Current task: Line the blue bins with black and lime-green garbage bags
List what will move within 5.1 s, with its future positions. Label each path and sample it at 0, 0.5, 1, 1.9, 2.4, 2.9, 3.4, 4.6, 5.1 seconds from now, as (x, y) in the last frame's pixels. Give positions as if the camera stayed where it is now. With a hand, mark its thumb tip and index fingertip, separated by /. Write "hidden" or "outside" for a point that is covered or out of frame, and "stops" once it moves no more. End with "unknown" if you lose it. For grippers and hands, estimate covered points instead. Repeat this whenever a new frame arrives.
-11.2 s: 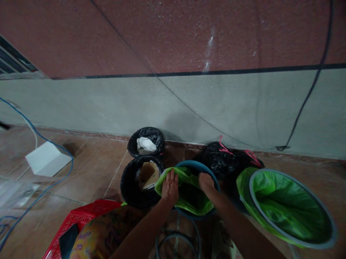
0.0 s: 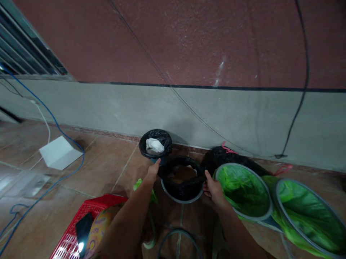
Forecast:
right hand: (203, 174)/(203, 182) (201, 159)/(200, 161) (204, 149)/(204, 149) (191, 141)/(189, 145) (183, 139)/(178, 138) (186, 152)/(184, 154) (187, 162)/(184, 158) (196, 162)/(197, 164) (196, 162)/(194, 161)

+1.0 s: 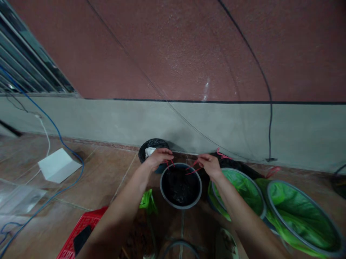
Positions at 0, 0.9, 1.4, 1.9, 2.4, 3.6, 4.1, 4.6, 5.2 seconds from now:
right hand: (198, 155)/(198, 155) (186, 148)/(185, 152) (179, 147)/(175, 146) (183, 158)/(181, 160) (184, 167)/(182, 164) (193, 168)/(194, 170) (193, 168)/(191, 167) (180, 155)/(176, 152) (185, 168)/(184, 172)

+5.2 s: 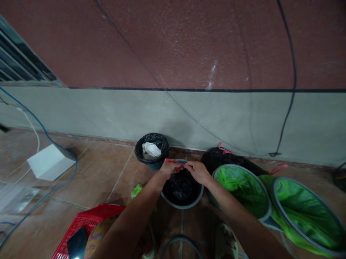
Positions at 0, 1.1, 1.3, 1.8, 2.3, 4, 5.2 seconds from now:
black drawstring garbage bag: (182, 186) (182, 186) (182, 187) (181, 185) (183, 182) (255, 154) (255, 162)
left hand: (184, 166)/(181, 166) (178, 169)/(177, 173) (175, 172)/(175, 175) (162, 184)/(159, 180) (160, 188)/(161, 186) (269, 184)/(269, 175) (148, 192)/(143, 194)
right hand: (185, 166)/(184, 171) (188, 167)/(184, 169) (190, 170)/(185, 167) (186, 176)/(180, 174) (193, 167)/(184, 164) (260, 150)/(252, 145) (177, 176)/(173, 172)

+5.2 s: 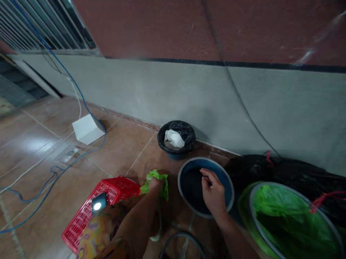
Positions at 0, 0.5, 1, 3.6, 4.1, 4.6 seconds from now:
lime-green garbage bag: (156, 183) (160, 185) (165, 184) hidden (199, 193) (202, 194)
left hand: (164, 180)/(158, 181) (158, 168)/(159, 170) (161, 161)/(164, 165) unknown
right hand: (206, 179)/(201, 172) (204, 182)/(201, 178) (206, 187)/(200, 182) unknown

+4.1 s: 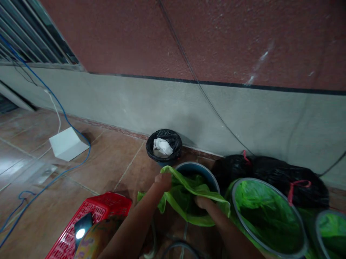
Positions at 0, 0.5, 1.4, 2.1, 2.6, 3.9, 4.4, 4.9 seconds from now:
lime-green garbage bag: (189, 197) (193, 198) (193, 187) (194, 189) (196, 190) (194, 191) (191, 193) (193, 188)
right hand: (195, 188)/(194, 185) (200, 179)/(197, 181) (203, 172)/(204, 164) (212, 196)/(221, 192) (216, 207)/(215, 208) (218, 204)/(220, 203) unknown

